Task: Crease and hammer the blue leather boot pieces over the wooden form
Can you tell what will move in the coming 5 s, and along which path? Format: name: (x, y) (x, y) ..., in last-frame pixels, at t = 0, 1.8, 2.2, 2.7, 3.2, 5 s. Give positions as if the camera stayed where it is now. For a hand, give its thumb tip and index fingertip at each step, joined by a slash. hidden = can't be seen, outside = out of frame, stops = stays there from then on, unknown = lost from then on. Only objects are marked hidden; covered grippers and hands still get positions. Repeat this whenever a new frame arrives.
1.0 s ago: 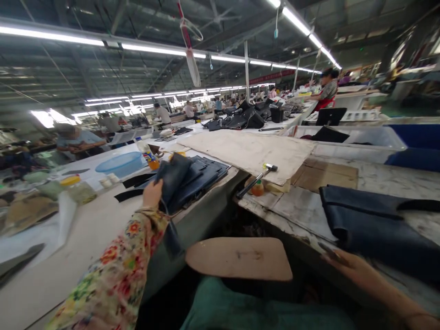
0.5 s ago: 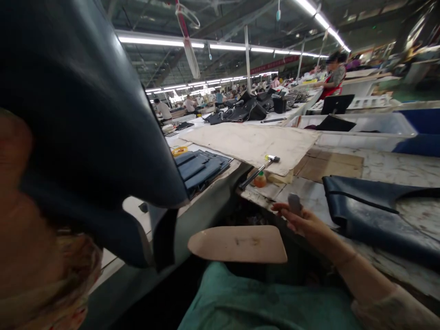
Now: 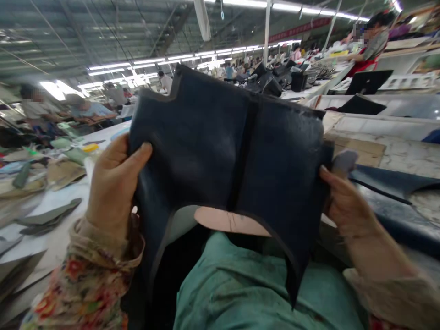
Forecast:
blue leather boot piece: (237, 156) (241, 227) (252, 234) (252, 232) (258, 229) (250, 234)
small grey creasing tool: (344, 163) (314, 201) (297, 217) (301, 237) (304, 241) (310, 229)
left hand: (155, 143)/(152, 127) (197, 208)/(200, 206) (208, 214)/(213, 211) (213, 225)/(210, 211) (214, 214)/(218, 212) (204, 221)/(208, 218)
right hand: (309, 172)/(303, 170) (302, 205)/(297, 200) (296, 220)/(291, 211) (303, 241)/(298, 225) (306, 245)/(300, 228) (294, 231)/(296, 228)

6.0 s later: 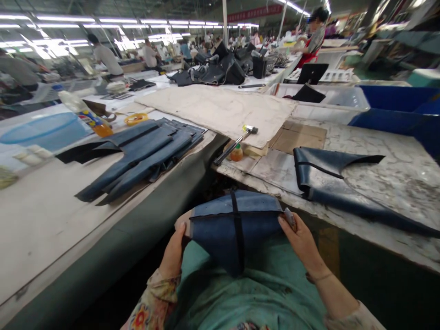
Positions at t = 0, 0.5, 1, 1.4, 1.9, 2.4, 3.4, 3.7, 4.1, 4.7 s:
blue leather boot piece: (237, 226) (239, 227) (239, 226) (241, 222) (231, 219) (233, 218) (235, 216) (232, 216) (233, 212) (240, 223)
small grey creasing tool: (289, 218) (292, 217) (291, 219) (295, 214) (292, 223) (292, 229) (285, 203) (274, 206) (250, 210) (247, 213)
right hand: (279, 219)/(280, 218) (281, 219)/(283, 219) (281, 220)/(282, 218) (289, 214)/(286, 208) (287, 223)/(283, 213) (291, 233)/(285, 217) (292, 217)/(286, 203) (280, 220)/(274, 209) (257, 224)/(250, 212) (252, 222)/(245, 214)

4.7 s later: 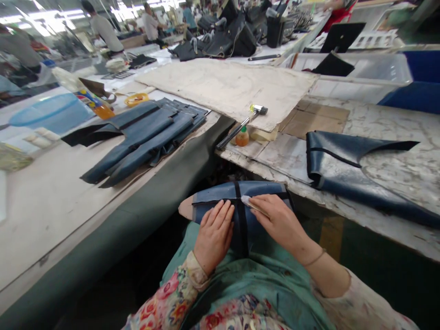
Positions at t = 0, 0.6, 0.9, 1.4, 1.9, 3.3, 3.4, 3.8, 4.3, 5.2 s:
blue leather boot piece: (239, 211) (238, 212) (238, 213) (239, 213) (240, 207) (230, 216) (229, 216) (221, 210) (217, 219) (234, 211)
small grey creasing tool: (247, 201) (246, 204) (246, 204) (244, 203) (243, 200) (202, 204) (196, 205) (180, 208) (216, 208) (235, 211)
left hand: (229, 224)/(233, 207) (232, 218)/(234, 203) (231, 213)/(233, 206) (233, 212)/(239, 205) (235, 214)/(240, 205) (195, 220)/(199, 207) (190, 220)/(193, 208) (179, 221)/(177, 208) (182, 223)/(183, 210) (242, 133)/(238, 131)
right hand: (252, 211)/(246, 202) (254, 213)/(247, 207) (254, 211)/(247, 206) (253, 210)/(246, 205) (250, 208)/(242, 203) (208, 211)/(202, 210) (202, 212)/(196, 211) (185, 215)/(183, 215) (224, 216)/(215, 215) (244, 222)/(236, 208)

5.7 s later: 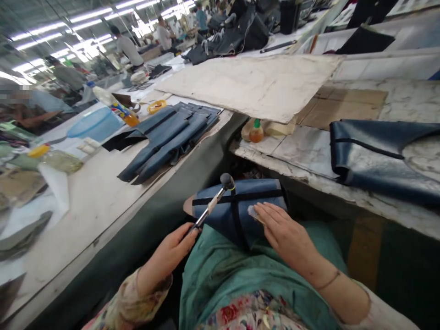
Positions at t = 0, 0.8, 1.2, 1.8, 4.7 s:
blue leather boot piece: (235, 211) (231, 212) (234, 211) (228, 219) (342, 175)
blue leather boot piece: (157, 128) (157, 128) (157, 128) (157, 128) (60, 113)
hammer with black grip: (208, 210) (205, 213) (216, 214) (93, 213) (90, 225)
small grey creasing tool: (253, 211) (252, 211) (253, 212) (275, 199) (313, 168)
left hand: (198, 229)/(200, 235) (194, 239)/(199, 242) (203, 236)/(206, 241) (94, 227)/(94, 225) outside
right hand: (267, 224)/(254, 208) (267, 225)/(254, 209) (273, 227)/(254, 210) (281, 209)/(278, 192) (295, 175)/(297, 182)

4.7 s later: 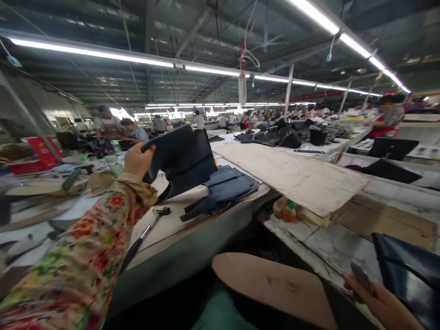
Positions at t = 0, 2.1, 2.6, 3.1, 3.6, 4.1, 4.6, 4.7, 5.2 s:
blue leather boot piece: (182, 160) (254, 191) (242, 233) (275, 296) (272, 291) (279, 312) (261, 285) stops
small grey creasing tool: (362, 278) hidden (283, 207) (335, 265) (312, 271) (342, 321) outside outside outside
left hand: (158, 150)/(156, 151) (184, 221)/(187, 219) (204, 256)/(204, 246) (224, 289)/(226, 273) (245, 257)/(248, 242) (279, 282)/(282, 266) (300, 299)/(313, 284) (300, 301)/(313, 288) (322, 315)/(320, 292)

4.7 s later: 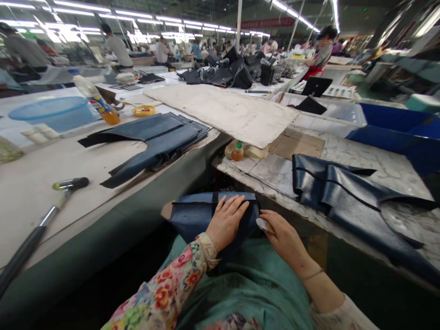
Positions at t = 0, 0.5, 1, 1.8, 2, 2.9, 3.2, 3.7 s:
small grey creasing tool: (262, 224) (259, 225) (260, 201) (223, 206) (216, 205) (215, 209) stops
left hand: (239, 217)/(248, 205) (253, 220)/(253, 205) (258, 217)/(255, 203) (216, 214)/(220, 205) (206, 218)/(211, 205) (207, 218)/(210, 209) (208, 219)/(211, 210) (207, 216)/(209, 208)
right hand: (268, 228)/(259, 219) (267, 231)/(257, 219) (266, 211)/(263, 197) (229, 216)/(223, 207) (222, 214)/(216, 206) (221, 212)/(215, 211) (221, 215)/(215, 210) (219, 215)/(212, 207)

